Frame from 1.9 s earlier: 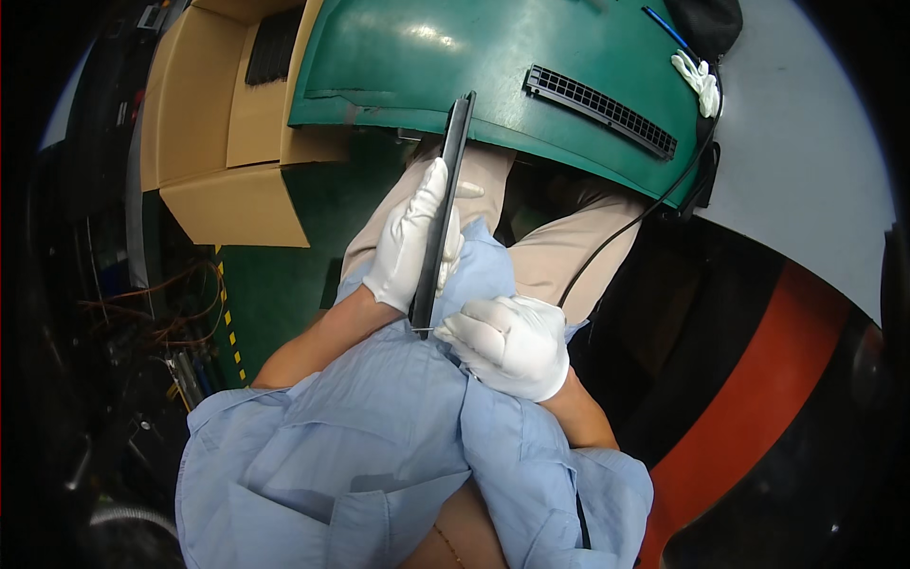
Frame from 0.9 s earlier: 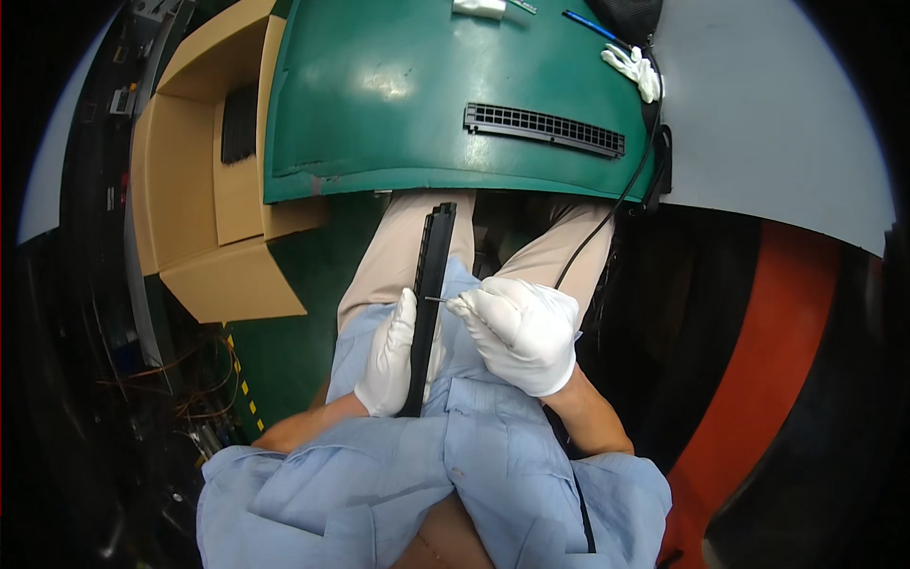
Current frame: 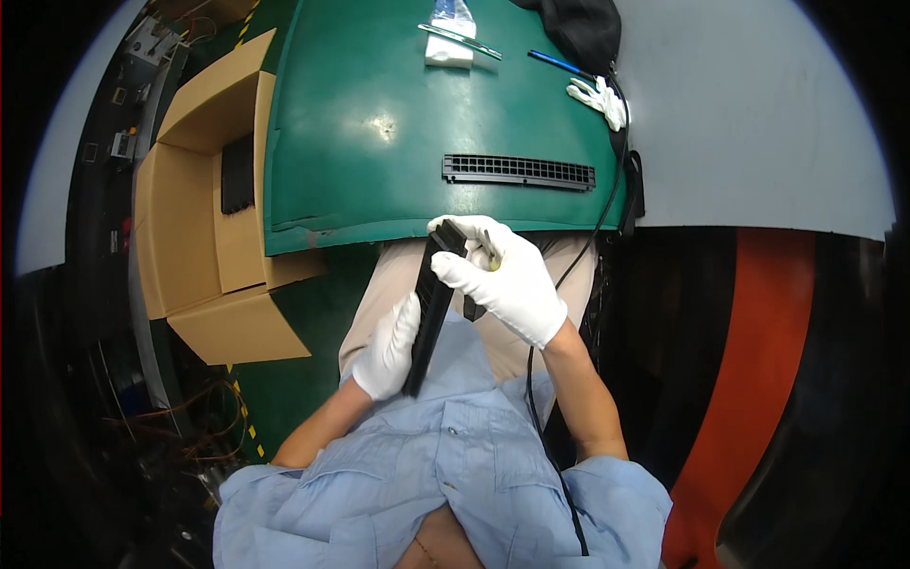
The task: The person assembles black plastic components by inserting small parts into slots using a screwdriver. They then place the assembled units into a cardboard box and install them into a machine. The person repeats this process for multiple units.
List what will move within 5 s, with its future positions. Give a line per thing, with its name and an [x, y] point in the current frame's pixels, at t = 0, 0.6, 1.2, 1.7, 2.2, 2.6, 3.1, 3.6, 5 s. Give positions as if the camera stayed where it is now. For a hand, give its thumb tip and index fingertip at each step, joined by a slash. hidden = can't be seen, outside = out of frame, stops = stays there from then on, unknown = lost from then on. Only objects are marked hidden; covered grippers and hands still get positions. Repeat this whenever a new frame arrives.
black plastic grille strip: [431, 306] [425, 331] [434, 349] [436, 348] [403, 248] [366, 260] [383, 268] [376, 272] [413, 302]
yellow-handled screwdriver: [491, 259] [444, 314] [460, 354] [473, 304] [506, 336] [419, 319] [403, 341] [409, 377] [465, 269]
left hand: [402, 293]/[433, 311] [381, 269]/[426, 332] [384, 293]/[436, 354] [380, 304]/[453, 314] [345, 218]/[288, 178] [360, 225]/[386, 215] [383, 224]/[411, 239] [356, 221]/[396, 254] [394, 305]/[412, 278]
right hand: [433, 264]/[442, 227] [472, 325]/[458, 307] [488, 361]/[469, 346] [467, 328]/[475, 305] [444, 321]/[457, 303] [416, 328]/[416, 305] [429, 352]/[413, 335] [434, 383]/[411, 370] [416, 279]/[429, 234]

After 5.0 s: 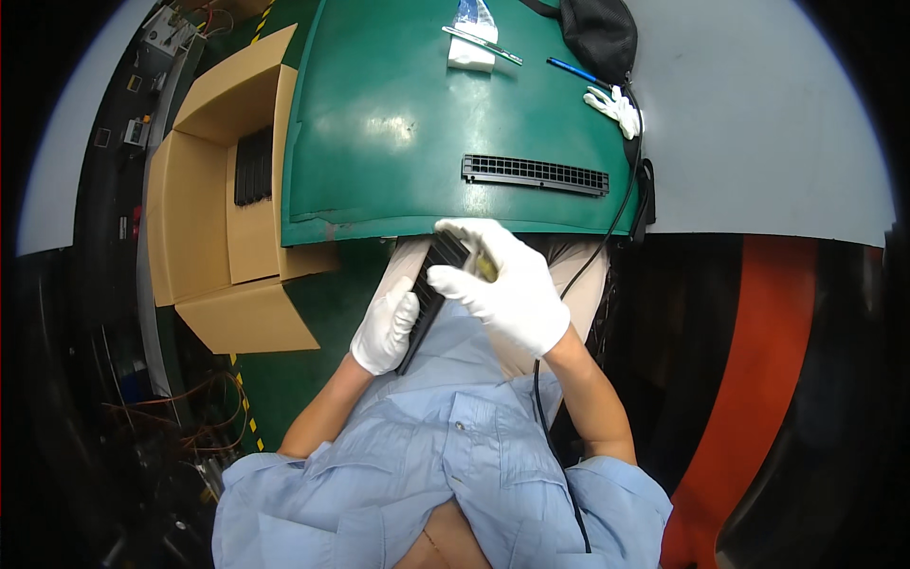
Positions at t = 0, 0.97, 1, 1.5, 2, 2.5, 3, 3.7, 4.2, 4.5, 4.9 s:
black plastic grille strip: [429, 296] [433, 329] [434, 327] [422, 320] [356, 101] [337, 128] stops
black plastic grille strip: [536, 174] [536, 174] [536, 174] [536, 174] [536, 174] [544, 175] [468, 218] [433, 214] [403, 266] [410, 274] [405, 267]
yellow-handled screwdriver: [483, 265] [467, 351] [464, 344] [457, 283] [479, 231] [488, 256] [573, 257] [486, 305] [442, 303] [433, 325] [433, 355]
left hand: [411, 298]/[427, 274] [403, 266]/[421, 331] [405, 268]/[423, 333] [396, 283]/[426, 308] [371, 112]/[331, 77] [512, 187]/[521, 137] [434, 272]/[431, 225] [386, 202]/[385, 171] [402, 197]/[430, 208] [413, 204]/[437, 226] [407, 197]/[428, 220]
right hand: [436, 272]/[448, 229] [486, 359]/[469, 343] [490, 353]/[474, 337] [475, 295]/[459, 274] [485, 245]/[476, 233] [495, 275]/[488, 258] [574, 231]/[527, 244] [444, 298]/[468, 227] [446, 307]/[453, 299] [448, 330]/[451, 322] [449, 359]/[445, 353]

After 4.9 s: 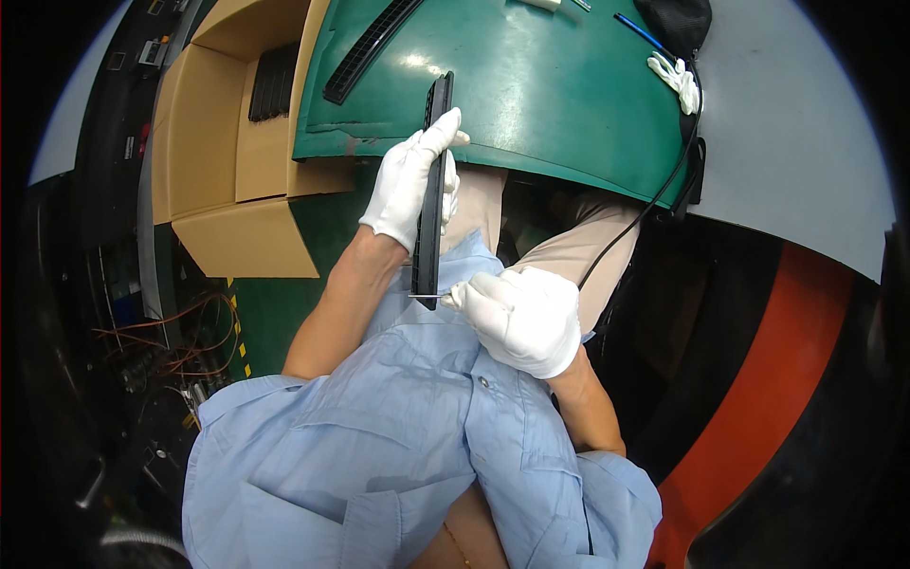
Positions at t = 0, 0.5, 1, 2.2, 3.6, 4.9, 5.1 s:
black plastic grille strip: [432, 192] [430, 210] [426, 259] [457, 256] [463, 260] [438, 175] [440, 175]
yellow-handled screwdriver: [451, 297] [449, 310] [450, 297] [557, 175] [505, 221] [446, 274] [443, 299]
left hand: [448, 115]/[465, 146] [416, 128]/[460, 166] [404, 193]/[442, 242] [433, 201]/[461, 255] [412, 190]/[462, 254] [453, 107]/[481, 136] [455, 110]/[480, 141]
right hand: [468, 304]/[466, 297] [461, 314]/[468, 305] [476, 308]/[470, 297] [488, 187]/[505, 152] [514, 240]/[512, 220] [470, 277]/[470, 268] [464, 303]/[460, 293]

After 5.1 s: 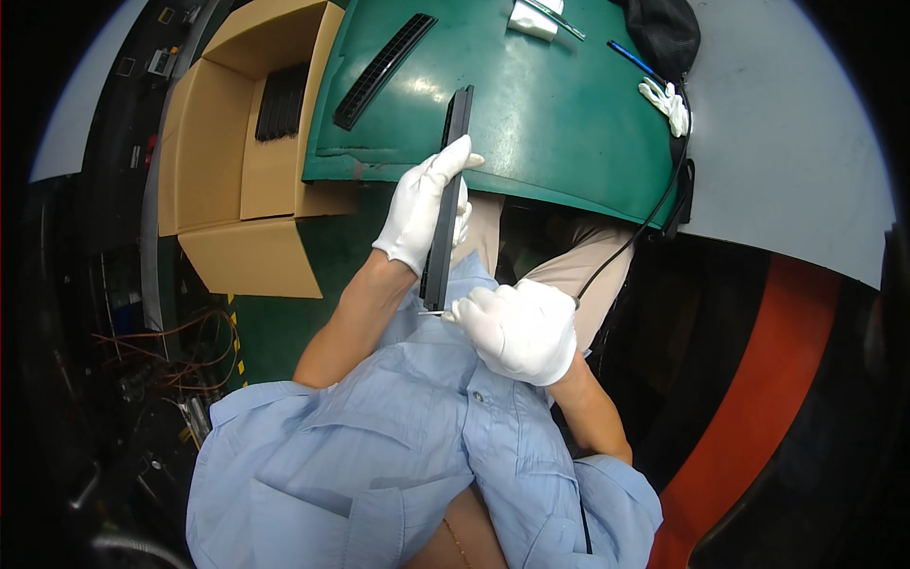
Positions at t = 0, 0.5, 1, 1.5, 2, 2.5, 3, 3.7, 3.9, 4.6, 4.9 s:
black plastic grille strip: [380, 70] [380, 70] [380, 70] [380, 70] [380, 70] [380, 70] [380, 70] [380, 70] [380, 70] [414, 133] [435, 160]
black plastic grille strip: [446, 201] [444, 236] [457, 293] [462, 253] [458, 257] [465, 272] [460, 273] [384, 193] [404, 194] [492, 171] [494, 167]
yellow-handled screwdriver: [448, 314] [460, 306] [497, 253] [552, 155] [521, 257] [490, 315] [510, 213] [583, 110] stops
left hand: [459, 139]/[481, 168] [423, 172]/[453, 232] [434, 241]/[455, 316] [436, 222]/[454, 270] [423, 184]/[455, 251] [450, 198]/[461, 272] [424, 200]/[454, 274] [321, 108]/[319, 152] [333, 80]/[340, 121] [412, 143]/[426, 129] [437, 182]/[443, 153]
right hand: [466, 320]/[463, 310] [475, 313]/[474, 304] [505, 261]/[511, 260] [541, 170]/[547, 161] [511, 254]/[522, 226] [519, 322]/[496, 304] [518, 226]/[513, 217] [481, 156]/[478, 153] [412, 228]/[413, 238] [490, 190]/[488, 185] [492, 186]/[495, 175]

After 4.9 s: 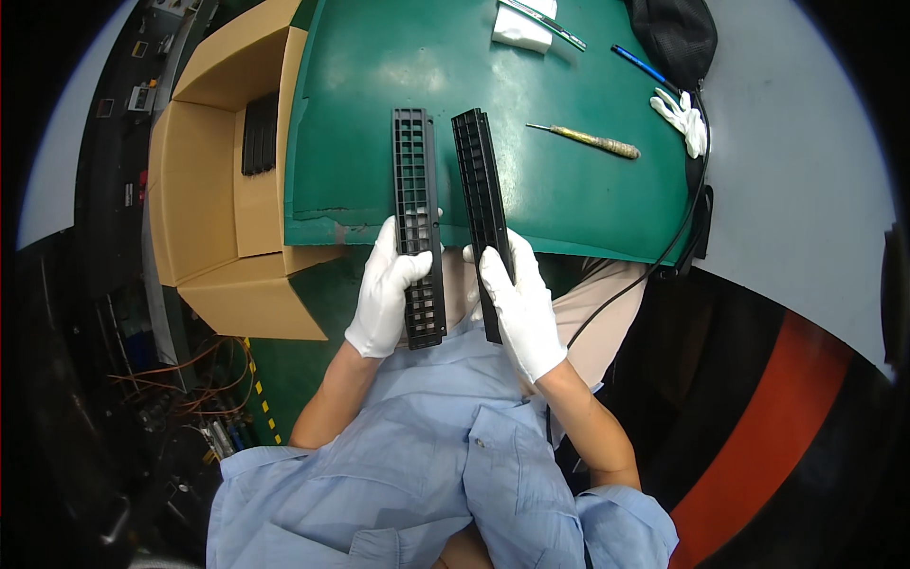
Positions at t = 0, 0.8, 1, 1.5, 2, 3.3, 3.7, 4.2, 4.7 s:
black plastic grille strip: [418, 228] [450, 269] [428, 289] [445, 300] [442, 299] [432, 291] stops
black plastic grille strip: [486, 223] [439, 277] [419, 297] [443, 305] [439, 303] [430, 296] stops
left hand: [422, 255]/[428, 211] [406, 234]/[358, 171] [392, 203]/[395, 179] [381, 189]/[376, 183] [371, 187]/[369, 186] [364, 187]/[357, 189] [363, 187]/[357, 188] [295, 201]/[353, 193] [299, 210]/[352, 203]
right hand: [485, 252]/[490, 228] [454, 344]/[459, 303] [434, 364]/[441, 311] [516, 281]/[443, 291] [531, 278]/[444, 289] [547, 294]/[460, 298] [495, 350]/[475, 302] [494, 354]/[476, 306] [507, 357]/[490, 306]

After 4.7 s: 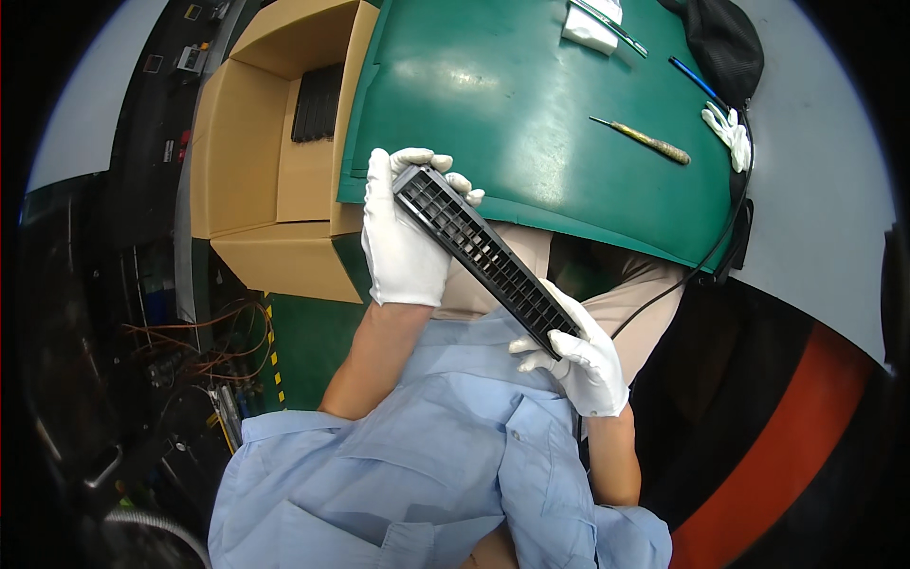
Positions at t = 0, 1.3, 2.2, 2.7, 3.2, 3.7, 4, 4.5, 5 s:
left hand: [369, 157]/[425, 158] [374, 147]/[433, 151] [372, 148]/[400, 161] [381, 150]/[396, 173] [379, 152]/[397, 170] [388, 153]/[406, 167] [379, 148]/[410, 159] [379, 143]/[417, 154] [384, 140]/[420, 156]
right hand: [554, 335]/[539, 287] [556, 346]/[550, 303] [529, 338]/[560, 284] [521, 340]/[562, 274] [522, 338]/[562, 274] [522, 340]/[562, 272] [532, 334]/[564, 270] [546, 327]/[562, 273] [552, 324]/[563, 277]

